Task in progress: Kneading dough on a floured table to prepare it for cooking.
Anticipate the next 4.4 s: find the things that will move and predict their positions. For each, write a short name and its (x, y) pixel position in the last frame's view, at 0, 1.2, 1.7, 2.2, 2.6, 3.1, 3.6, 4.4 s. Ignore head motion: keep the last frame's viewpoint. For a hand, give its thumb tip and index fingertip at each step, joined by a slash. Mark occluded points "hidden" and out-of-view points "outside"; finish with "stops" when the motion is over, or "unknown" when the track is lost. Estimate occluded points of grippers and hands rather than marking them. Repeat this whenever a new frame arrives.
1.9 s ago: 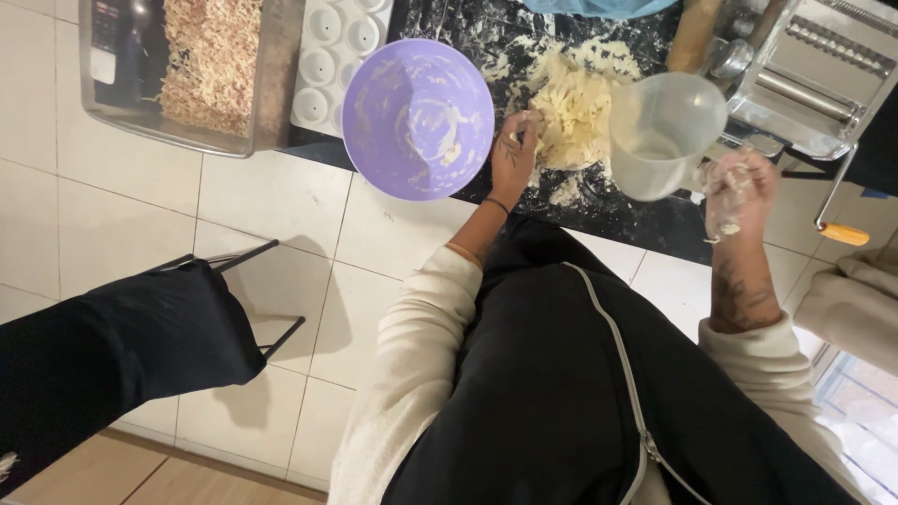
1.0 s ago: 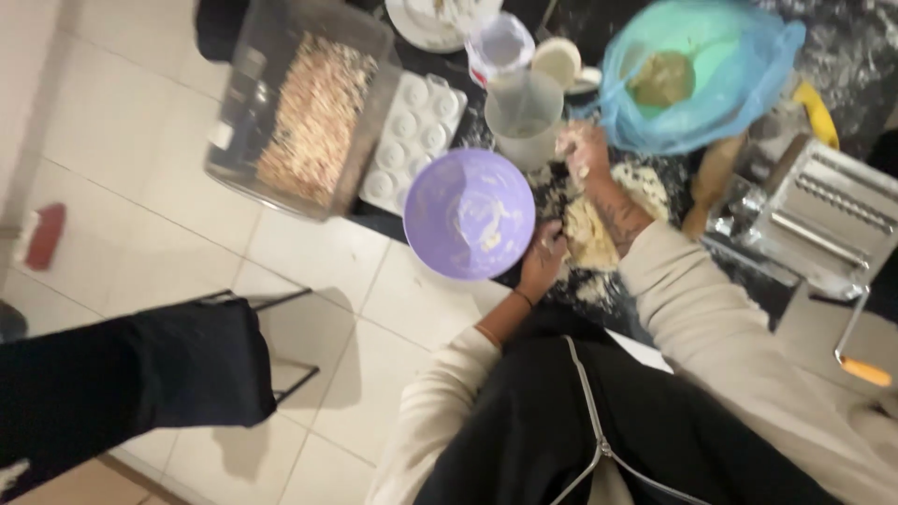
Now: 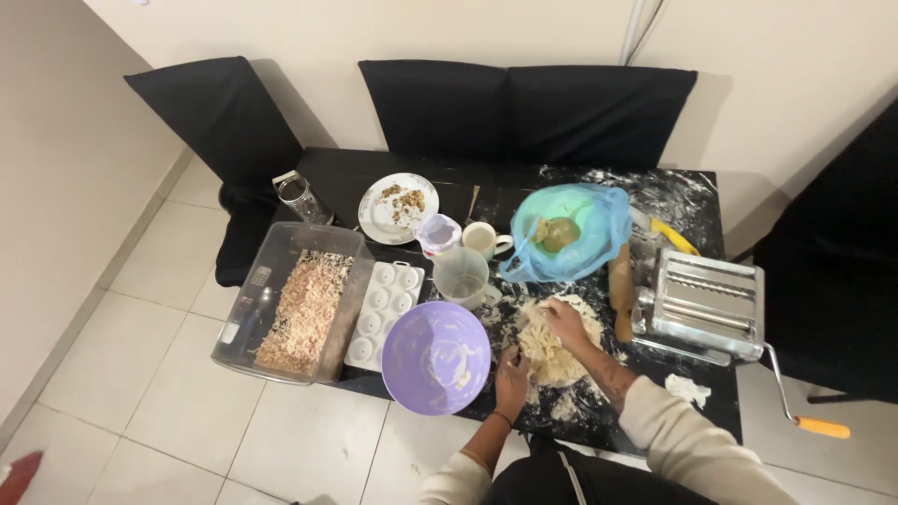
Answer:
pale yellow lump of dough: (551, 346) (576, 347) (581, 372) (580, 403) (579, 410) stops
left hand: (524, 356)/(519, 349) (571, 346)/(556, 327) (580, 376)/(559, 349) (552, 394)/(540, 386) (552, 402)/(549, 408) (555, 407)/(552, 412) (537, 431)/(532, 411) (568, 491)/(556, 459)
right hand: (542, 313)/(539, 310) (579, 356)/(571, 344) (590, 384)/(579, 376) (612, 402)/(606, 401) (597, 406)/(603, 409) (598, 412)/(593, 406) (625, 447)/(625, 441) (602, 504)/(600, 475)

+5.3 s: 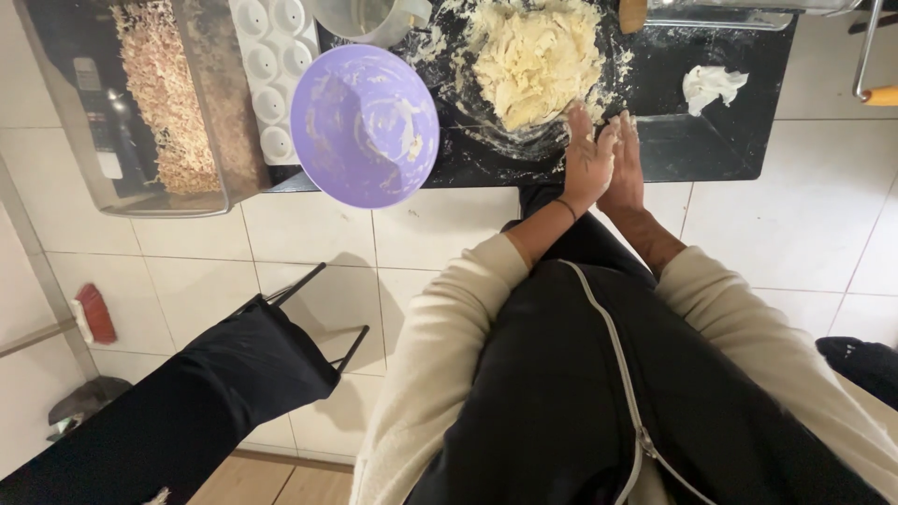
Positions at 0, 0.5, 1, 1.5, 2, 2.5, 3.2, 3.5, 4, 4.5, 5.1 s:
pale yellow lump of dough: (537, 66) (537, 66) (537, 66) (541, 70) (551, 80) (552, 89) (530, 115) stops
left hand: (608, 129)/(578, 106) (568, 134)/(574, 113) (516, 127)/(521, 113) (503, 129)/(499, 113) (501, 124)/(479, 110) (514, 107)/(497, 99) (495, 140)/(480, 131) (491, 142)/(478, 131) (498, 140)/(473, 128) (500, 135)/(474, 125) (500, 133)/(478, 129)
right hand: (586, 159)/(608, 122) (583, 132)/(589, 97) (595, 143)/(579, 131) (565, 93)/(544, 83) (593, 71)/(602, 43) (568, 84)/(592, 43) (545, 112)/(568, 77) (596, 137)/(593, 103) (582, 122)/(588, 110) (568, 122)/(571, 115) (585, 112)/(577, 104)

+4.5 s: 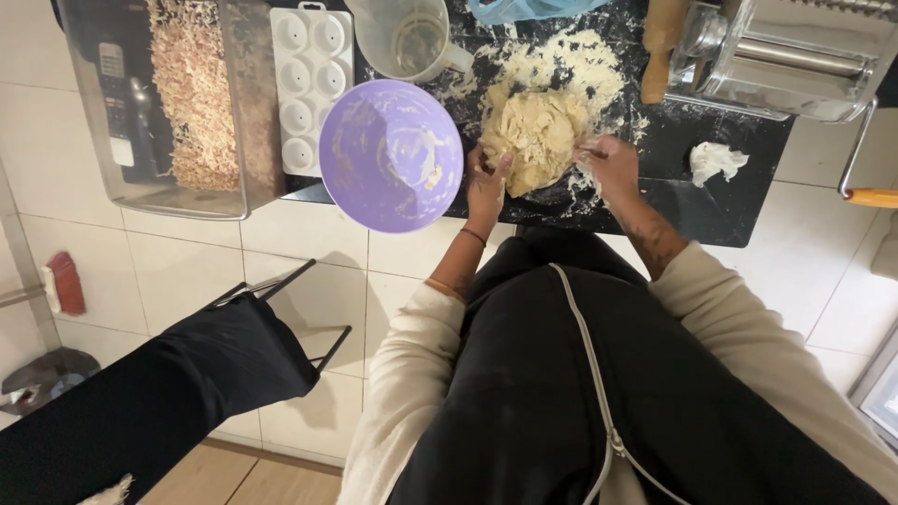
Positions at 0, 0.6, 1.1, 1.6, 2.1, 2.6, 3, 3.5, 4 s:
pale yellow lump of dough: (535, 139) (537, 137) (538, 137) (538, 136) (536, 135) (546, 131) stops
left hand: (510, 155)/(485, 141) (509, 153)/(488, 146) (505, 172)/(492, 146) (517, 163)/(496, 150) (513, 162)/(489, 147) (519, 154)/(493, 136) (525, 152)/(511, 144) (532, 161)/(526, 154) (538, 173)/(489, 130)
right hand: (576, 151)/(579, 145) (594, 145)/(588, 136) (566, 156)/(561, 137) (548, 149)/(555, 138) (547, 140)/(554, 127) (575, 172)/(595, 147) (552, 202)/(568, 162) (561, 186)/(566, 139) (557, 139)/(558, 127)

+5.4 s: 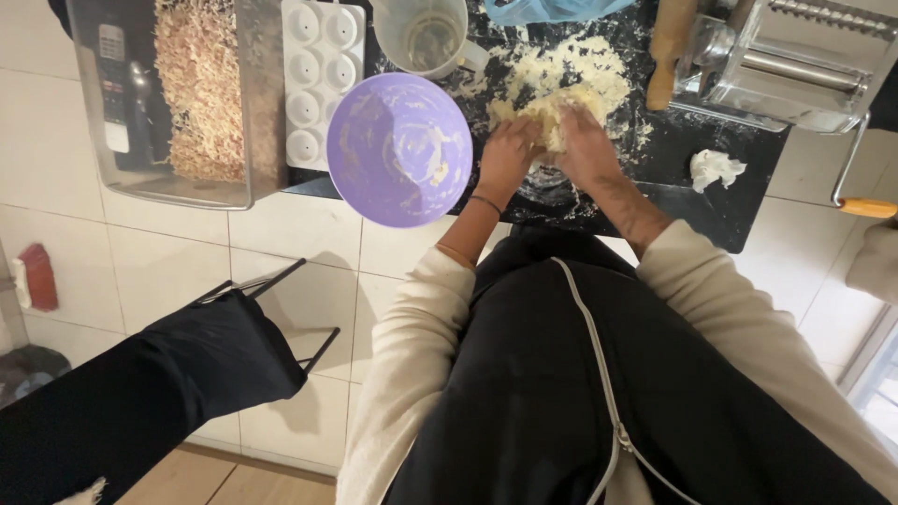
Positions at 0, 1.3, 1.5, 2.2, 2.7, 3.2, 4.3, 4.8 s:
pale yellow lump of dough: (550, 121) (556, 137) (559, 134) (561, 138) (567, 132) (569, 145) (558, 140) (554, 144)
left hand: (540, 153)/(539, 135) (547, 152)/(530, 124) (539, 132)/(524, 142) (531, 118)/(516, 117) (597, 121)/(577, 71) (582, 114)/(578, 112) (595, 146)/(582, 116) (606, 119)/(589, 117)
right hand: (539, 160)/(562, 103) (563, 161)/(558, 142) (556, 167)/(561, 140) (581, 170)/(601, 136) (559, 167)/(601, 127) (588, 133)/(594, 104) (591, 122)/(589, 130) (609, 124)/(604, 128)

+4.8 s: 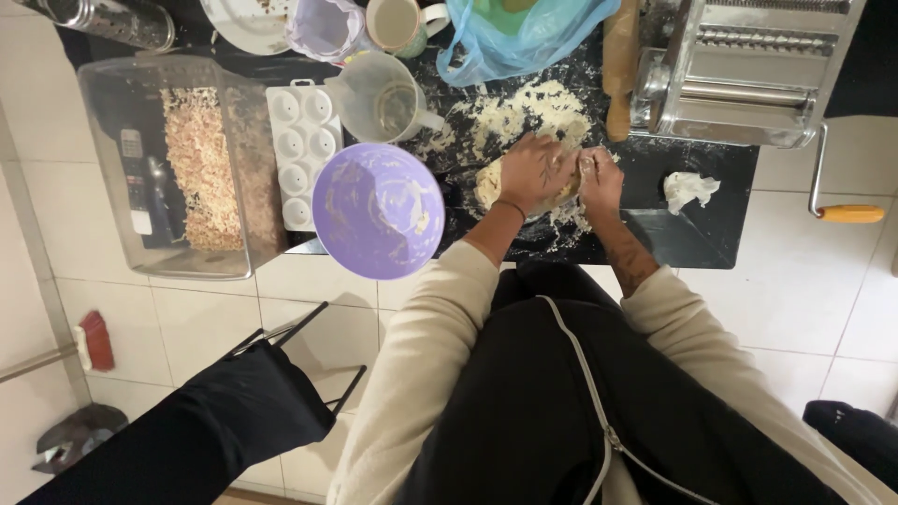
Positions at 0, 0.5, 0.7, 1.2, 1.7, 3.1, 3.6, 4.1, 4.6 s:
pale yellow lump of dough: (533, 182) (539, 179) (541, 178) (536, 184) (537, 178) (539, 143) (536, 139) stops
left hand: (575, 156)/(561, 154) (571, 143)/(552, 145) (551, 138)/(551, 131) (493, 157)/(492, 157) (496, 138)/(489, 143) (556, 92)/(526, 78) (554, 97)/(544, 90) (549, 98)/(540, 96) (547, 95)/(540, 91)
right hand: (585, 155)/(582, 158) (562, 189)/(570, 160) (555, 211)/(565, 159) (552, 219)/(573, 193) (557, 202)/(571, 178) (525, 152)/(566, 101) (527, 130)/(550, 106) stops

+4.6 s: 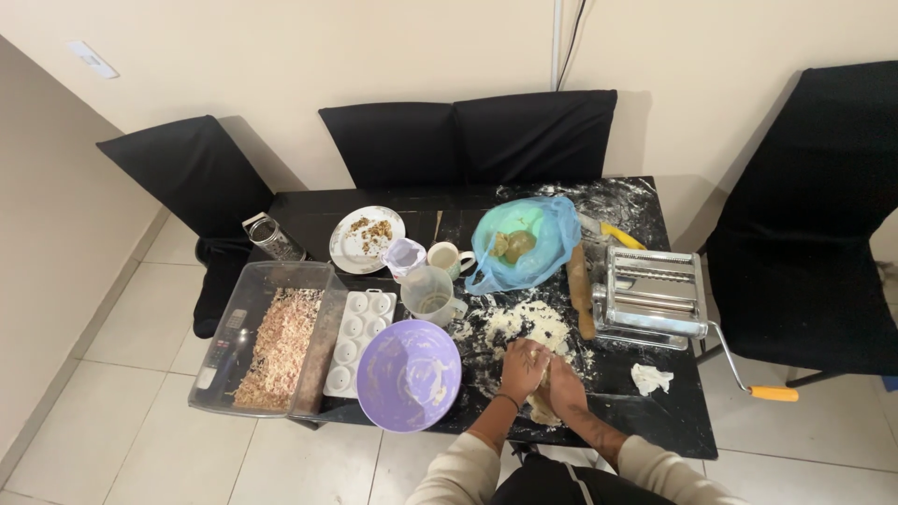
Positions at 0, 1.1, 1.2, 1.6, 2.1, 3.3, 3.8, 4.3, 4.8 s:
left hand: (547, 351)/(542, 351) (547, 354)/(541, 347) (548, 354)/(541, 348) (547, 353)/(539, 346) (541, 351)/(534, 346) (553, 359)/(511, 344) (546, 359)/(529, 341) (543, 346)/(541, 321) (556, 372)/(550, 342)
right hand: (534, 383)/(550, 363) (545, 376)/(553, 361) (545, 376)/(553, 361) (548, 374)/(552, 359) (555, 369)/(547, 353) (542, 388)/(545, 358) (556, 375)/(566, 352) (551, 358)/(556, 343) (532, 332)/(536, 339)

